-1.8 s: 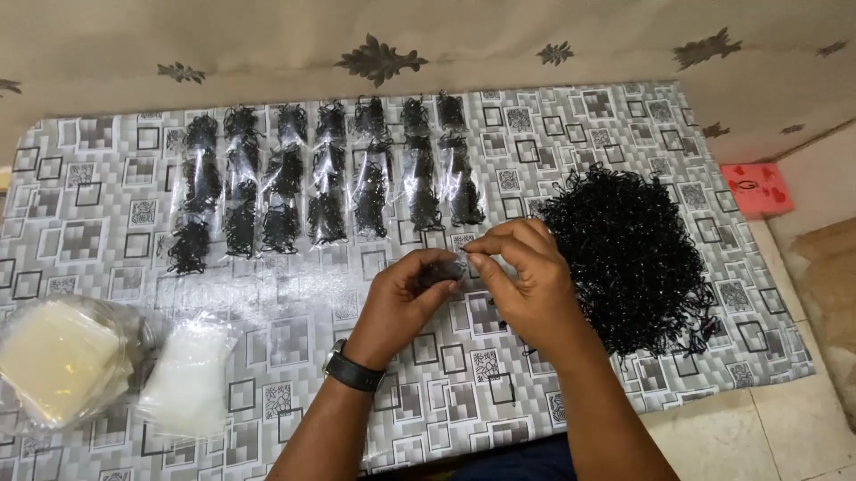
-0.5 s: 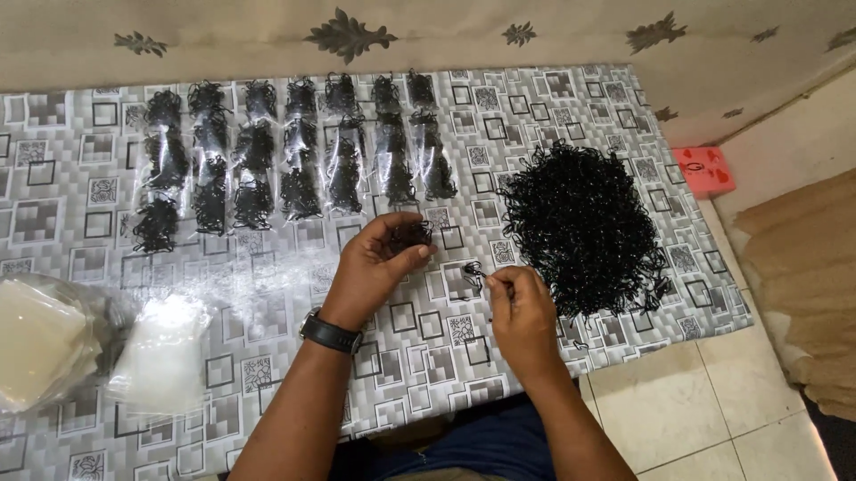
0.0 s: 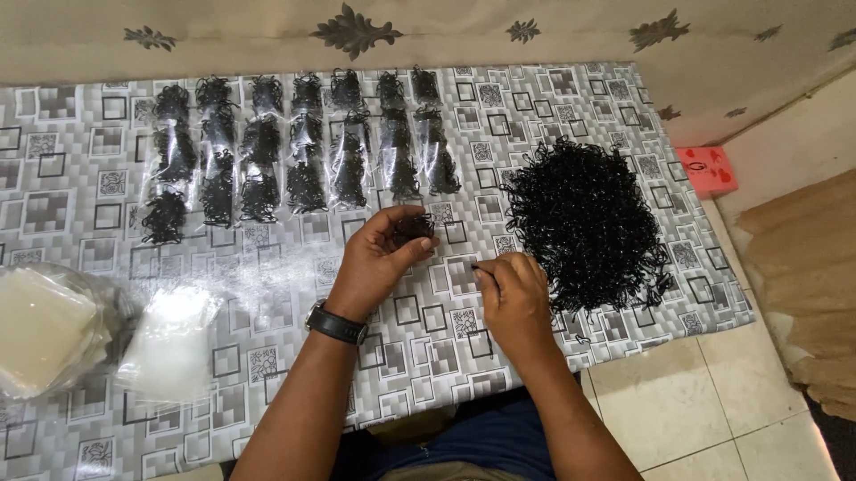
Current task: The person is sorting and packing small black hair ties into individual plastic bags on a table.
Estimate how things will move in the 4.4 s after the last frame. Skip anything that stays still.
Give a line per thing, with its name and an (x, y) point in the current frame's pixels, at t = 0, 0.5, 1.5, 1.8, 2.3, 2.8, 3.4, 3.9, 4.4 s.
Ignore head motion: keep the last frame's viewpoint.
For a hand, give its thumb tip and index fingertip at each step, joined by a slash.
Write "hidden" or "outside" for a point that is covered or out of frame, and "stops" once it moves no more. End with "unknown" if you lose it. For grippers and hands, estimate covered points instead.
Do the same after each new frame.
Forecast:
small clear bag of black hair ties: (411, 230) (413, 233) (424, 240) (412, 233) (416, 241) (418, 240) (430, 247) (426, 242) (426, 241)
pinch of black hair ties: (476, 267) (486, 266) (435, 202) hidden hidden hidden hidden hidden hidden
pinch of black hair ties: hidden hidden hidden hidden hidden (539, 240) (442, 218) hidden hidden
left hand: (427, 243)/(418, 206) (429, 248)/(422, 211) (437, 253)/(434, 215) (429, 244)/(421, 209) (429, 242)/(425, 228) (433, 246)/(430, 233) (443, 257)/(442, 241) (438, 254)/(436, 229) (436, 253)/(435, 237)
right hand: (479, 272)/(479, 269) (492, 267)/(492, 265) (450, 214)/(431, 208) (484, 249)/(475, 222) (524, 259)/(531, 237) (541, 240)/(542, 234) (451, 219)/(444, 209) (487, 217)/(464, 199) (504, 252)/(499, 246)

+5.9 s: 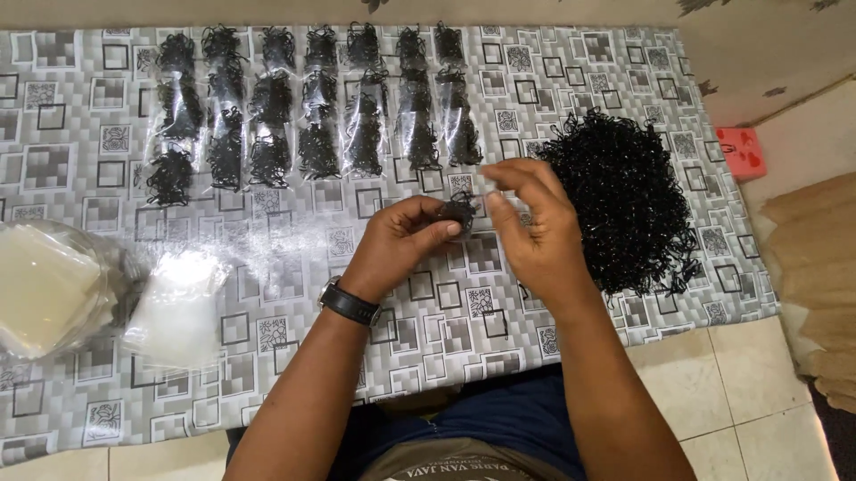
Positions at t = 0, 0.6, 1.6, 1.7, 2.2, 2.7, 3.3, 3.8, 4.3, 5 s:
small clear bag of black hair ties: (451, 215) (400, 187) (188, 177) (188, 169) (195, 162) stops
small clear plastic bag: hidden hidden hidden hidden hidden hidden hidden hidden (179, 305) (351, 251)
left hand: (457, 225)/(454, 210) (402, 181)/(407, 171) (196, 169)/(171, 153) (186, 148)/(158, 132) (237, 203)/(217, 172) (199, 336)/(174, 321) (194, 330)/(172, 319) (194, 324)/(176, 317) (167, 333)/(170, 322) (328, 257)/(334, 228)
right hand: (492, 192)/(479, 172) (462, 241)/(478, 211) (464, 240)/(478, 212) (463, 241)/(477, 213) (463, 240)/(479, 212) (529, 217)/(563, 189) (458, 261)/(485, 218) (609, 263)/(611, 249) (627, 234)/(630, 211) (523, 261)/(524, 232)

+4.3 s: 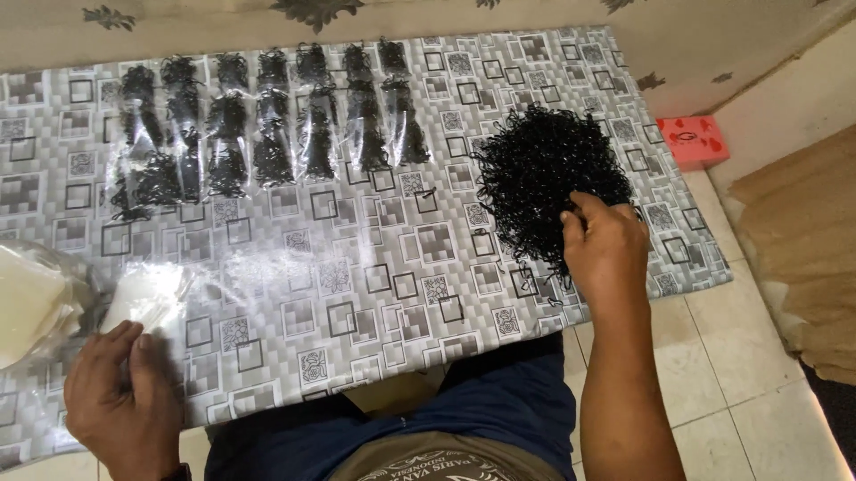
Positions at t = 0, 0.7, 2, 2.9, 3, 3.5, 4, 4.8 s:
small clear plastic bag: (150, 314) (305, 248) (438, 236) (434, 228) (435, 227) (445, 231) (449, 239) (445, 238)
left hand: (139, 341)/(141, 330) (282, 254)/(289, 228) (435, 226)/(432, 221) (424, 215)/(427, 196) (426, 220)/(431, 199) (450, 256)/(432, 185) (463, 267)/(462, 206) (450, 251)/(449, 209)
right hand: (569, 216)/(571, 195) (480, 251)/(478, 224) (449, 222)/(453, 214) (453, 228)/(451, 227) (456, 229)/(454, 227) (474, 235)/(456, 230) (468, 252)/(446, 229) (464, 242)/(457, 225)

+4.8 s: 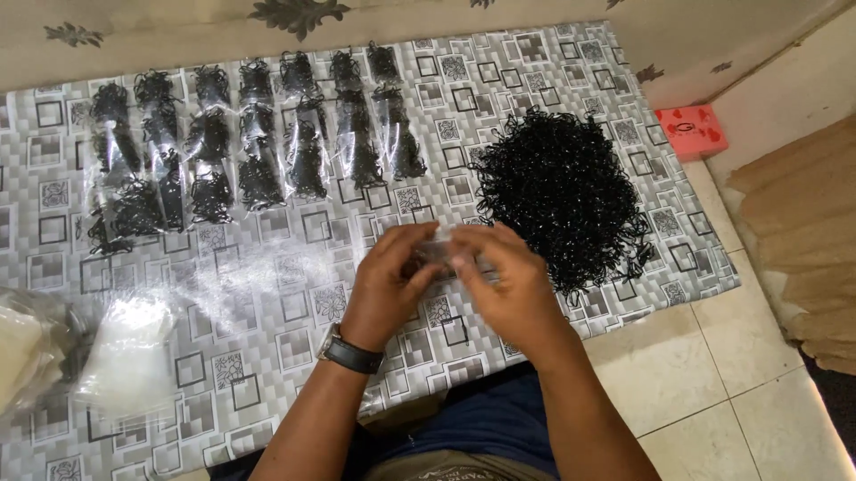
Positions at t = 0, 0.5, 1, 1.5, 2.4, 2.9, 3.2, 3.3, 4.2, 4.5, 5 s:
small clear plastic bag: (436, 258) (402, 243) (412, 242) (420, 245) (421, 248) (418, 245) (408, 242) (409, 242) (422, 245) (423, 245) (407, 238)
pinch of black hair ties: hidden hidden (531, 211) (447, 226) (441, 218) hidden hidden hidden hidden hidden hidden
pinch of black hair ties: hidden hidden hidden hidden hidden hidden hidden (534, 217) (449, 214) (443, 213) hidden
left hand: (442, 269)/(438, 226) (427, 253)/(396, 201) (434, 258)/(407, 206) (438, 261)/(415, 208) (441, 263)/(417, 211) (439, 263)/(410, 209) (433, 258)/(399, 206) (434, 257)/(399, 205) (438, 261)/(412, 208) (438, 262)/(414, 209) (431, 254)/(397, 202)
right hand: (456, 263)/(448, 245) (529, 221)/(533, 214) (533, 217)/(533, 209) (458, 226)/(444, 219) (446, 223)/(442, 216) (510, 236)/(534, 204) (528, 228)/(530, 219) (534, 224)/(535, 217) (454, 229)/(448, 220) (452, 216)/(443, 205) (458, 245)/(452, 228)

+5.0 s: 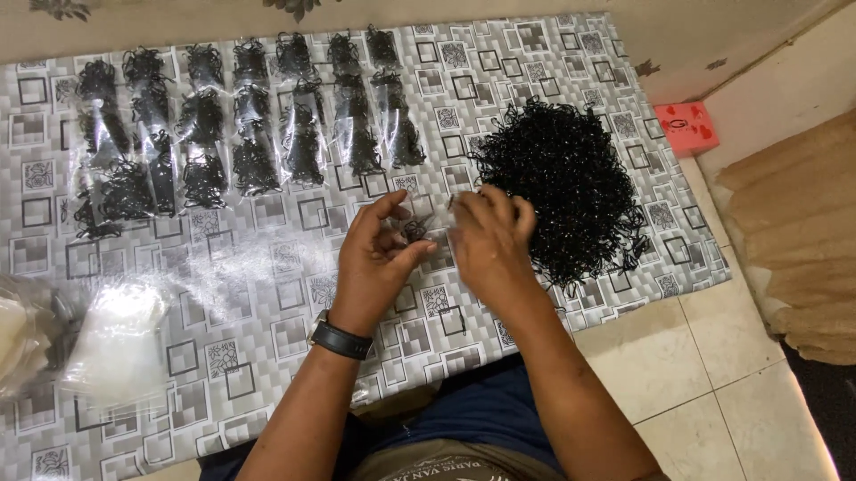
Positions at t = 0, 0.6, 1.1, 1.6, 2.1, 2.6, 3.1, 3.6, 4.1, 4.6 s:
small clear plastic bag: (408, 228) (410, 229) (421, 235) (423, 235) (427, 238) (441, 244) (441, 259) (442, 257) (432, 255) (439, 259)
pinch of black hair ties: hidden (541, 199) (515, 201) (462, 204) (452, 217) (452, 237) hidden hidden hidden hidden
left hand: (433, 245)/(398, 192) (429, 245)/(399, 194) (439, 256)/(414, 197) (443, 258)/(419, 200) (443, 260)/(422, 200) (442, 265)/(441, 219) (452, 278)/(455, 239) (450, 275)/(451, 231) (445, 267)/(447, 242) (449, 280)/(451, 238)
right hand: (458, 236)/(452, 219) (539, 204)/(539, 197) (508, 209)/(506, 196) (473, 219)/(464, 200) (462, 222)/(447, 208) (467, 226)/(453, 221) (465, 236)/(456, 233) (481, 221)/(452, 197) (521, 228)/(521, 213) (505, 230)/(505, 220)

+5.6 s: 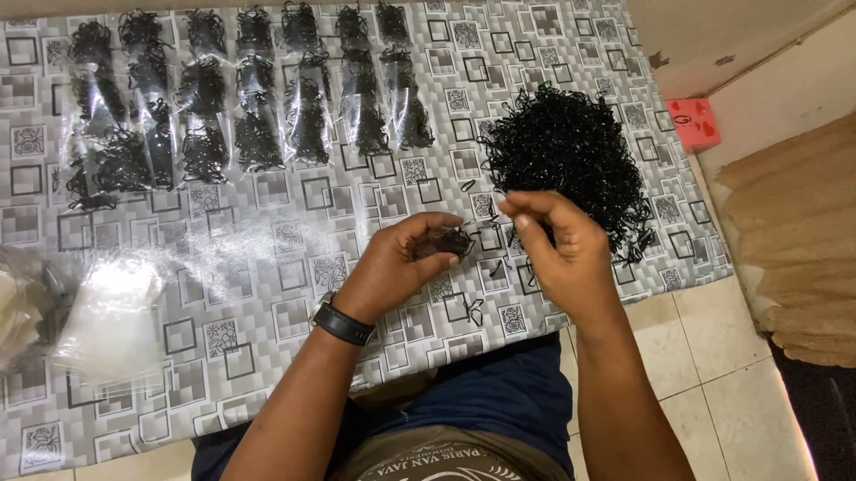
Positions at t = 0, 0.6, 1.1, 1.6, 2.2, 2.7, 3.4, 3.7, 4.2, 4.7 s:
pinch of black hair ties: hidden (530, 228) (499, 221) (471, 229) hidden hidden hidden hidden hidden hidden
pinch of black hair ties: hidden hidden hidden hidden hidden (533, 199) (475, 224) (464, 219) (466, 220) hidden
right hand: (519, 221)/(504, 199) (522, 236)/(538, 225) (511, 221)/(511, 214) (483, 224)/(473, 221) (502, 217)/(497, 187) (533, 208)/(534, 198) (484, 227)/(477, 224) (470, 222)/(464, 219) (476, 214)/(464, 207) (476, 209)/(461, 206)

